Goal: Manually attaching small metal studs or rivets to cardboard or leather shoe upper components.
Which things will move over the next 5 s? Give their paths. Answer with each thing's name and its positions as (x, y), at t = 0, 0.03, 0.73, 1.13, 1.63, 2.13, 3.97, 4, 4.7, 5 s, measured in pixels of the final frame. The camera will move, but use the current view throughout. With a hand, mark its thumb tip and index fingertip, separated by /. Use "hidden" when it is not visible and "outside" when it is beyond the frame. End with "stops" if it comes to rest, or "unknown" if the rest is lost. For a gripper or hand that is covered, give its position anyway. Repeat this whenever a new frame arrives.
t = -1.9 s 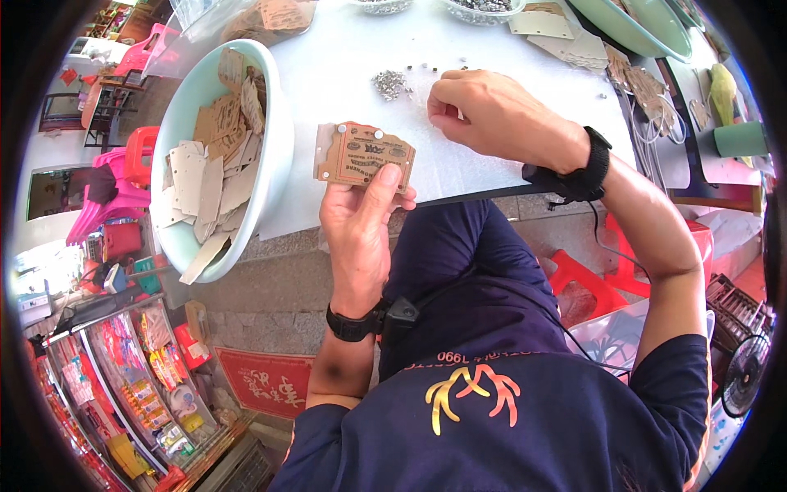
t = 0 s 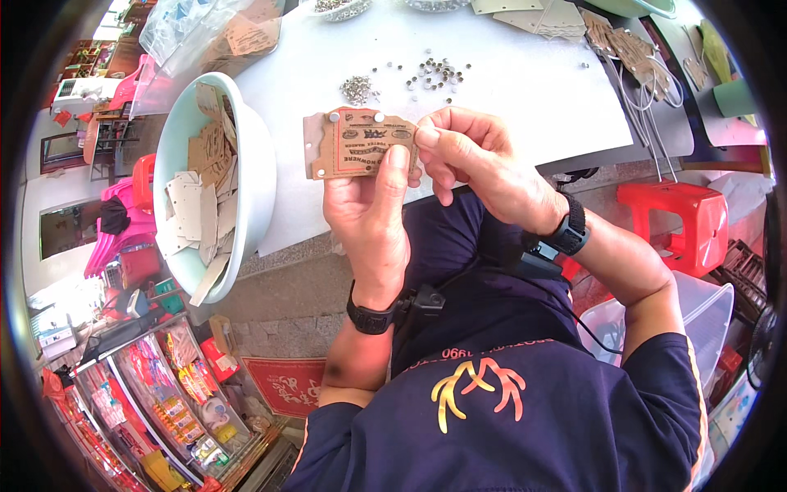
studded brown printed tag with backing: (360, 144) (360, 144) (362, 144) (350, 147) (354, 146) (352, 139) (367, 147) (367, 147) (379, 143) (379, 135)
left hand: (395, 153)/(364, 115) (394, 153)/(362, 115) (394, 157)/(368, 116) (381, 155)/(353, 121) (387, 155)/(357, 121) (384, 147)/(366, 120) (401, 153)/(370, 116) (401, 153)/(370, 116) (417, 156)/(395, 115) (410, 148)/(390, 112)
right hand: (426, 132)/(417, 150) (426, 131)/(418, 150) (419, 137)/(430, 143) (476, 75)/(476, 66) (456, 98)/(456, 90) (471, 121)/(476, 117) (430, 149)/(429, 132) (431, 150)/(430, 132) (437, 144)/(434, 150) (436, 141)/(435, 150)

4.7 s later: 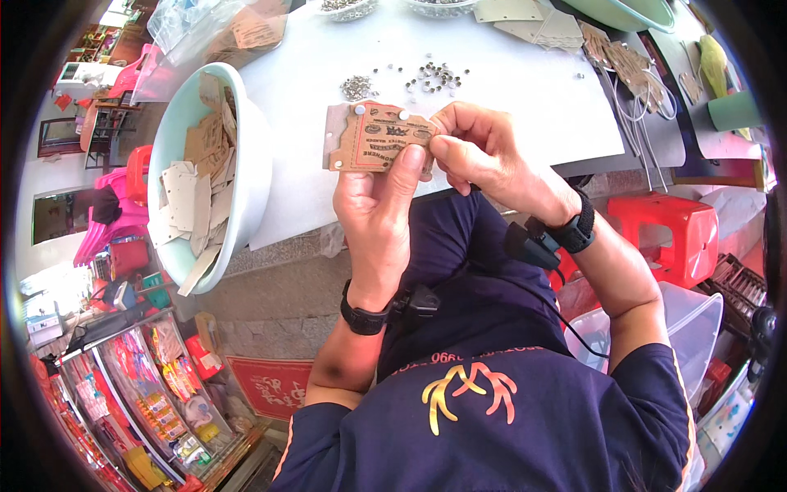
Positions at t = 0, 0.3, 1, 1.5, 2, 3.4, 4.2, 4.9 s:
studded brown printed tag with backing: (378, 139) (377, 132) (393, 135) (383, 120) (385, 130) (387, 132) (394, 118) (421, 125)
left hand: (413, 153)/(394, 113) (407, 146)/(389, 111) (412, 154)/(415, 126) (436, 159)/(441, 147) (438, 171)/(445, 172) (433, 162)/(439, 194) (417, 149)/(420, 126) (438, 168)/(441, 141)
right hand: (434, 143)/(429, 149) (432, 140)/(431, 150) (448, 143)/(437, 149) (446, 140)/(435, 150) (446, 137)/(434, 143) (442, 135)/(434, 147) (453, 156)/(448, 143) (480, 149)/(482, 137)

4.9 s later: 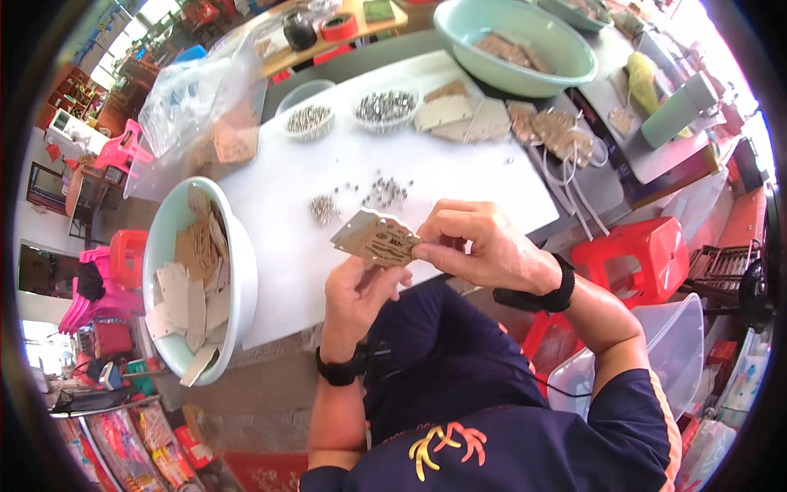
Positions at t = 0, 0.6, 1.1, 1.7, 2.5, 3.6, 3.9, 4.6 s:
beige backing card with punched holes: (443, 113) (443, 113) (442, 115) (425, 176) (347, 267) (364, 270) (368, 287) (402, 300)
second beige backing card: hidden hidden hidden (446, 117) (446, 117) (446, 114) (455, 122) (451, 136)
left hand: (396, 270)/(396, 247) (399, 262)/(402, 243) (395, 260)/(404, 244) (394, 254)/(402, 237) (332, 273)/(342, 257) (358, 290)/(345, 247) (359, 302)/(348, 276) (387, 305)/(387, 303)
right hand: (427, 252)/(427, 241) (491, 85)/(480, 88) (459, 123)/(451, 98) (443, 179)/(449, 178) (388, 266)/(399, 275) (457, 118)/(459, 84) (469, 108)/(469, 104) (427, 232)/(425, 233)

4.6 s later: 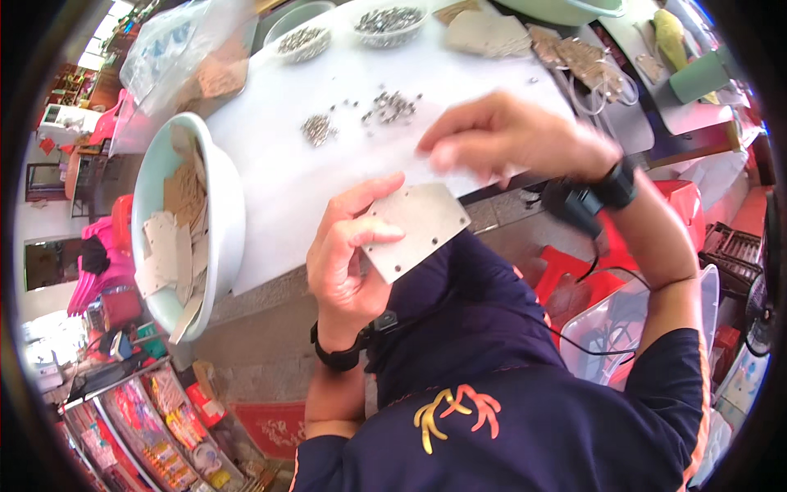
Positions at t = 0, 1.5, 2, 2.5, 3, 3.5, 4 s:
beige backing card with punched holes: (412, 229) (374, 180) (373, 179) (378, 171) (380, 180) stops
brown printed label: (456, 12) (456, 12) (459, 14) (456, 24) (389, 182) (389, 191) (390, 195)
left hand: (393, 235)/(393, 231) (356, 194)/(372, 131) (361, 193)/(373, 130) (358, 172)/(381, 127) (361, 169)/(392, 132) (371, 190)/(409, 139) (372, 202)/(404, 132)
right hand: (444, 146)/(440, 152) (475, 37)/(488, 24) (471, 11)/(461, 2) (478, 18)/(468, 13) (427, 189)/(394, 175) (410, 158)/(404, 127) (413, 156)/(418, 146)

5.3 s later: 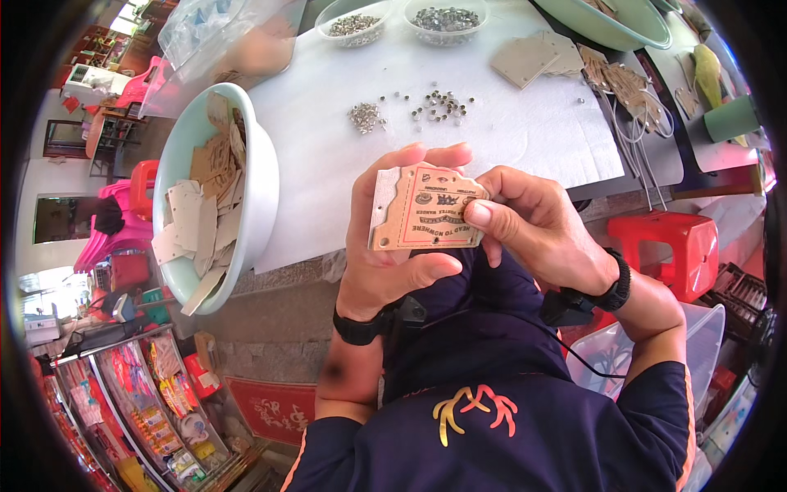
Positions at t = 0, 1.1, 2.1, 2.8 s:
beige backing card with punched holes: (416, 208) (413, 197) (389, 211) (385, 214)
brown printed label: (429, 208) (423, 194) (400, 209) (395, 215)
left hand: (462, 275)/(408, 138) (391, 185)/(409, 172) (366, 195)/(389, 191) (358, 200)/(377, 194)
right hand: (473, 206)/(465, 217) (458, 184)/(450, 200) (451, 114)/(453, 107) (392, 117)/(402, 113)

